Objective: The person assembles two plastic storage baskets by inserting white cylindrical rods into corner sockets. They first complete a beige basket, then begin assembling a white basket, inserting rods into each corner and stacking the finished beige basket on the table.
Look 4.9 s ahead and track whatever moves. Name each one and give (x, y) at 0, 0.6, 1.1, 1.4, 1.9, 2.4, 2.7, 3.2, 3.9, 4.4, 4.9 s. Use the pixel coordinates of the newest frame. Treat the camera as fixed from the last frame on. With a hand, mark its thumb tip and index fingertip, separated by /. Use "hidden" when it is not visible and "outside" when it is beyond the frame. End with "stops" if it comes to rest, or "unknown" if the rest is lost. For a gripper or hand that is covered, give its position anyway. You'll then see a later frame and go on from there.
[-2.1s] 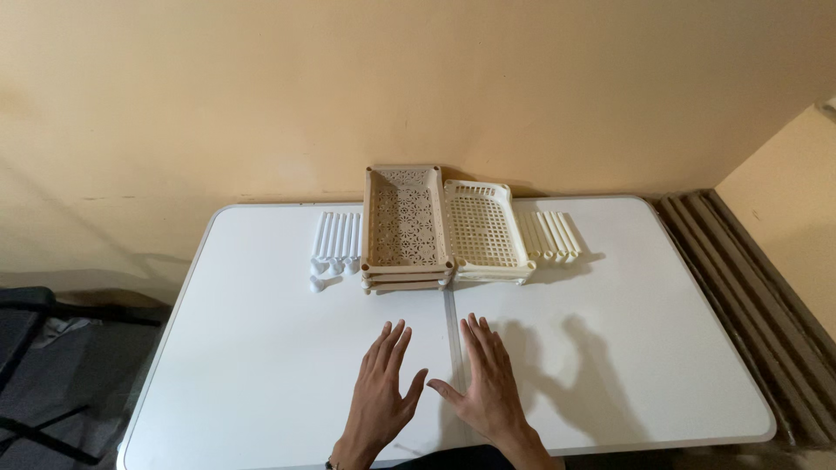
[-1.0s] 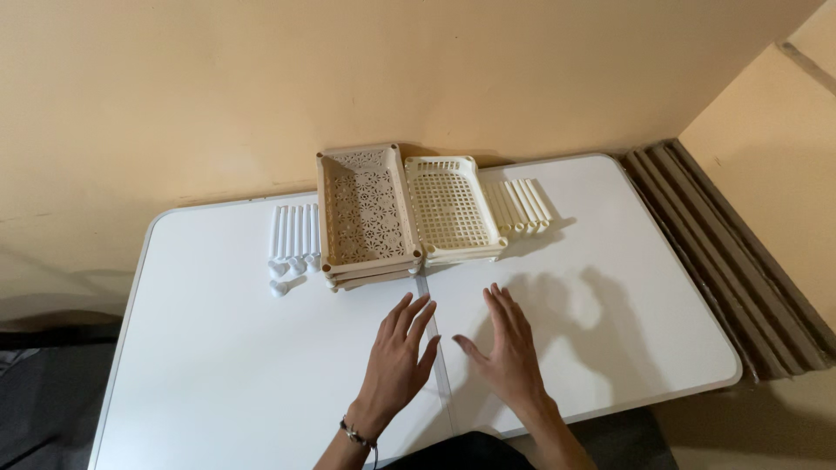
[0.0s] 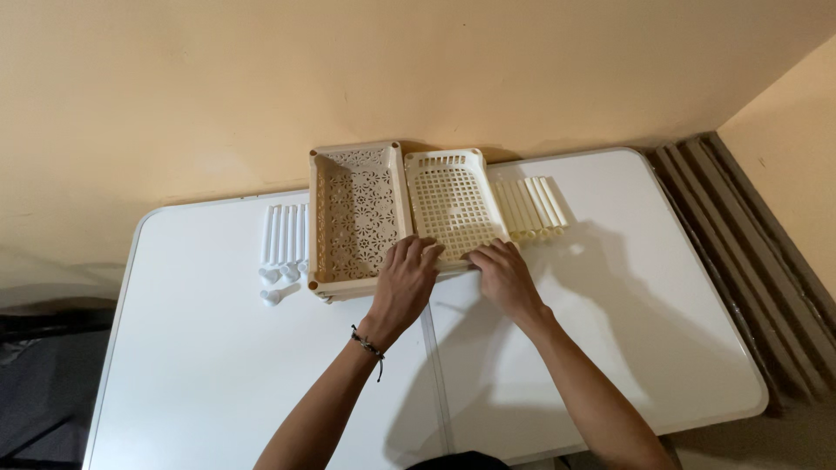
cream lattice basket tray: (455, 205) (468, 195) (473, 206) (483, 211) (520, 196) (576, 203) (589, 221) (582, 231) (554, 243) (505, 301) (437, 361)
cream lattice basket tray: (455, 214) (451, 205) (451, 213) (459, 218) (475, 226) (471, 214) (469, 219) (460, 216) stops
left hand: (433, 268)/(436, 245) (462, 281)/(431, 234) (474, 304)/(425, 241) (481, 307)/(433, 246) (474, 312)/(448, 290) (464, 275)/(449, 256) (466, 269)/(455, 251) (452, 264)/(436, 251) (467, 299)/(457, 303) (423, 301)/(366, 236) (392, 344)/(377, 314)
right hand: (484, 266)/(472, 262) (497, 279)/(485, 267) (501, 300)/(490, 289) (508, 299)/(497, 293) (547, 291)/(537, 286) (585, 307)/(585, 303) (608, 333)/(598, 317) (593, 329)/(595, 323) (597, 326)/(595, 320) (599, 305)/(586, 285) (538, 306)/(534, 295)

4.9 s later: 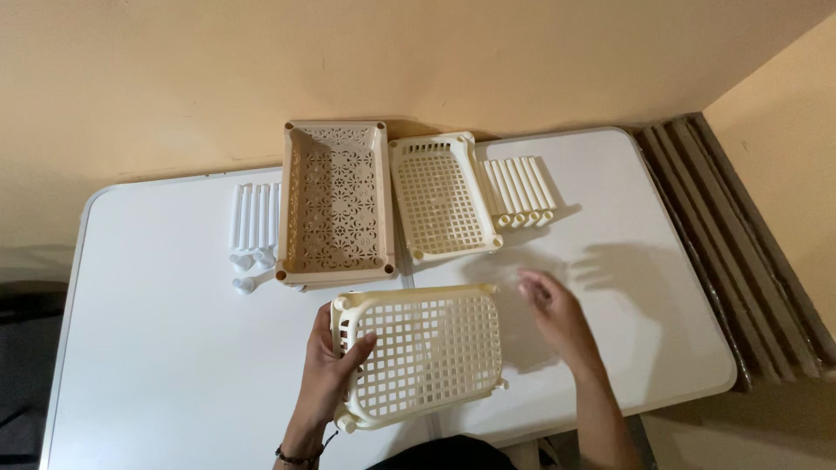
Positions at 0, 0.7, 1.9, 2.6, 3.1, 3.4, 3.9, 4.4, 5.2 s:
cream lattice basket tray: (421, 355) (434, 364) (425, 356) (427, 355) (432, 349) (431, 346) (439, 347) (448, 347) (445, 364)
short cream tube leg: (543, 218) (581, 222) (416, 419) (427, 391) (413, 417) (428, 393) (449, 389) (455, 392) (445, 317)
left hand: (373, 336)/(356, 303) (401, 344)/(376, 312) (441, 383)/(398, 328) (443, 380)/(403, 324) (447, 382)/(410, 323) (447, 381)/(413, 324) (458, 383)/(423, 322) (464, 385)/(429, 323) (431, 369)/(412, 300)
right hand: (524, 292)/(520, 280) (577, 219)/(580, 216) (466, 371)/(480, 345) (471, 355)/(478, 342) (465, 370)/(480, 353) (477, 352)/(476, 369) (491, 359)/(492, 360) (484, 361)/(488, 359) (522, 287)/(494, 297)

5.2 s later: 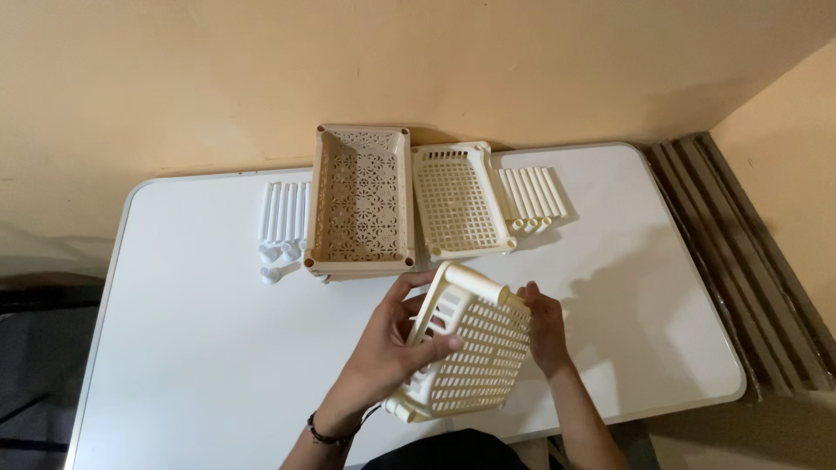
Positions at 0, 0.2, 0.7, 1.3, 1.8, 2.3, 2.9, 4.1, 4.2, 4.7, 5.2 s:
cream lattice basket tray: (464, 346) (456, 309) (431, 320) (427, 320) (427, 320) (420, 319) (418, 321) (421, 327) (416, 315) (424, 307) (431, 306)
short cream tube leg: (475, 283) (485, 221) (456, 220) (456, 230) (453, 232) (446, 229) (441, 232) (443, 243) (436, 238) (449, 241) (457, 242)
short cream tube leg: (543, 226) (543, 226) (543, 226) (554, 216) (585, 218) (468, 302) (450, 314) (462, 321) (461, 321) (457, 329) (462, 330)
left hand: (458, 336)/(439, 279) (405, 317)/(413, 260) (416, 320)/(393, 283) (413, 328)/(391, 292) (421, 332)/(400, 297) (430, 345)/(407, 309) (433, 348)/(408, 312) (437, 358)/(414, 322) (437, 358)/(416, 322) (438, 358)/(417, 317) (440, 358)/(421, 315)
right hand: (536, 282)/(508, 293) (507, 285)/(472, 292) (504, 269)/(497, 279) (544, 228)/(562, 211) (583, 226)/(597, 217) (482, 328)/(482, 307) (470, 332)/(465, 307) (471, 325)/(475, 313) (471, 321)/(471, 318) (476, 336)/(473, 336) (483, 336)/(479, 337)

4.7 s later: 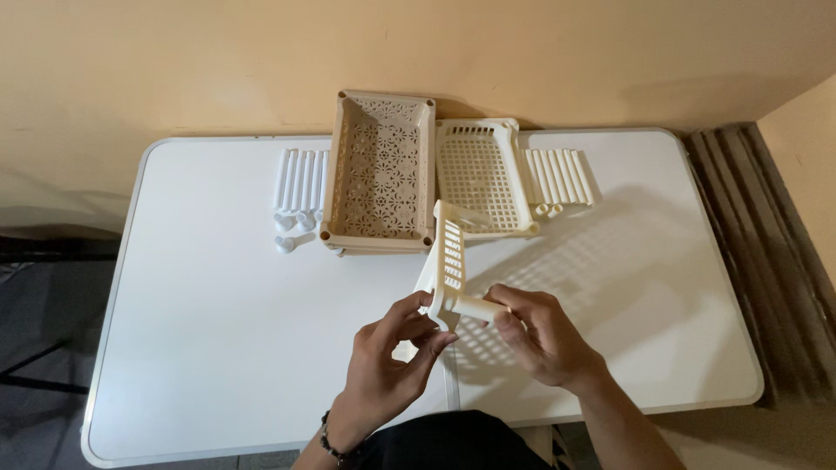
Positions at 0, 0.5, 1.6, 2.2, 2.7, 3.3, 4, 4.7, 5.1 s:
cream lattice basket tray: (440, 285) (447, 284) (506, 249) (477, 210) (469, 208) (464, 220) (455, 229) (467, 225) (463, 221)
short cream tube leg: (481, 309) (486, 311) (558, 135) (538, 92) (514, 100) (514, 103) (499, 117) (524, 115) (514, 114)
short cream tube leg: (555, 210) (555, 210) (555, 210) (555, 210) (572, 202) (517, 276) (491, 303) (491, 314) (486, 309)
left hand: (452, 337)/(433, 294) (454, 338)/(437, 294) (463, 334)/(444, 254) (449, 298)/(414, 268) (447, 286)/(397, 263) (468, 299)/(440, 277) (461, 317)/(441, 293) stops
right hand: (493, 317)/(488, 318) (499, 317)/(494, 318) (526, 246)/(486, 243) (546, 217)/(550, 216) (560, 201)/(568, 197) (525, 285)/(529, 265) (495, 318)/(507, 290) (500, 328)/(511, 319) (502, 319)/(502, 321)

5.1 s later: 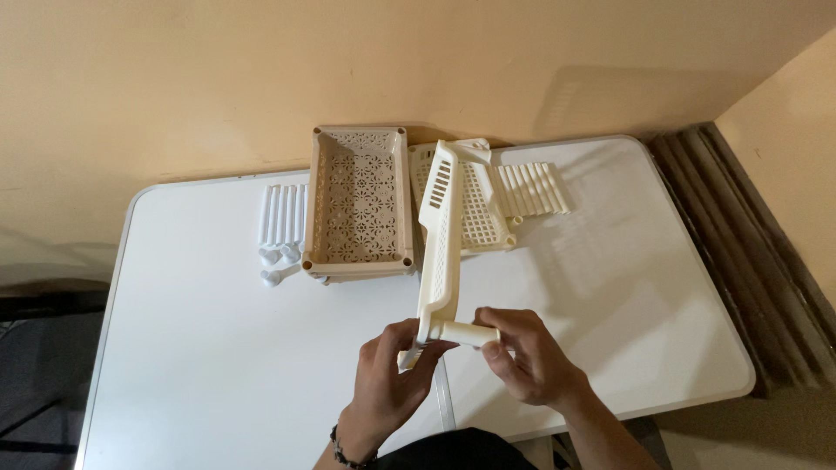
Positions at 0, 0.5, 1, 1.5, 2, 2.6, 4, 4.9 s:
cream lattice basket tray: (439, 252) (443, 249) (433, 277) (429, 327) (415, 257) (415, 280) (428, 288) (437, 293)
short cream tube leg: hidden hidden hidden (522, 337) (468, 334) (471, 373) (425, 381) (427, 396)
short cream tube leg: (472, 154) (478, 154) (478, 175) (517, 240) (505, 257) (490, 278) hidden hidden
short cream tube leg: (469, 334) (473, 331) (422, 315) (368, 303) (420, 167) (425, 181) (456, 209) (473, 218)
short cream tube leg: (515, 221) (515, 221) (515, 221) (515, 221) (515, 221) (515, 221) (475, 324) (481, 336)
left hand: (447, 344)/(424, 328) (449, 340)/(427, 322) (423, 337)/(394, 306) (376, 330)/(359, 296) (390, 339)/(350, 289) (374, 334)/(352, 304) (431, 357)/(419, 327) (438, 363)/(430, 326)
right hand: (484, 344)/(486, 345) (484, 340)/(484, 342) (527, 308)/(501, 300) (507, 280)/(492, 269) (478, 269)/(450, 270) (535, 238)/(544, 226) (480, 338)/(484, 317) (491, 348)/(497, 333)

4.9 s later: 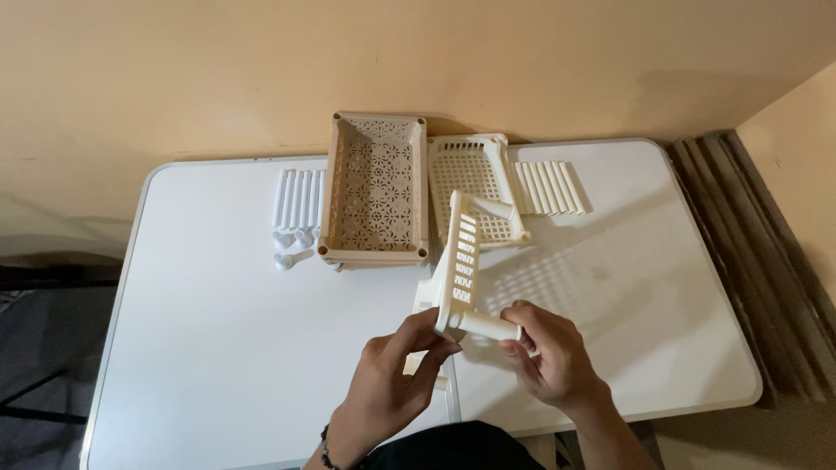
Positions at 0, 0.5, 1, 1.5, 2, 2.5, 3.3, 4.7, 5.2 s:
cream lattice basket tray: (451, 281) (454, 292) (429, 325) (451, 321) (435, 329) (434, 325) (437, 322) (430, 385) (427, 388)
short cream tube leg: (491, 206) (499, 226) (505, 253) hidden hidden hidden hidden hidden hidden
short cream tube leg: (490, 326) (502, 340) (521, 363) hidden hidden hidden hidden hidden hidden
long cream rod: (575, 187) (575, 187) (575, 187) (575, 187) (575, 187) (575, 187) (592, 182) (498, 301) (480, 311)
left hand: (448, 351)/(442, 313) (464, 366)/(460, 327) (471, 388)/(488, 356) (370, 325)/(336, 299) (350, 322)/(370, 330) (354, 319)/(367, 322) (378, 312)/(361, 285) (323, 318)/(422, 342) (342, 308)/(427, 305)
right hand: (501, 338)/(507, 324) (527, 339)/(514, 358) (566, 313)/(502, 315) (556, 327)/(524, 306) (517, 328)/(495, 317) (566, 234)/(565, 245) (593, 199)/(601, 202) (514, 312)/(507, 310) (500, 324)/(491, 292)

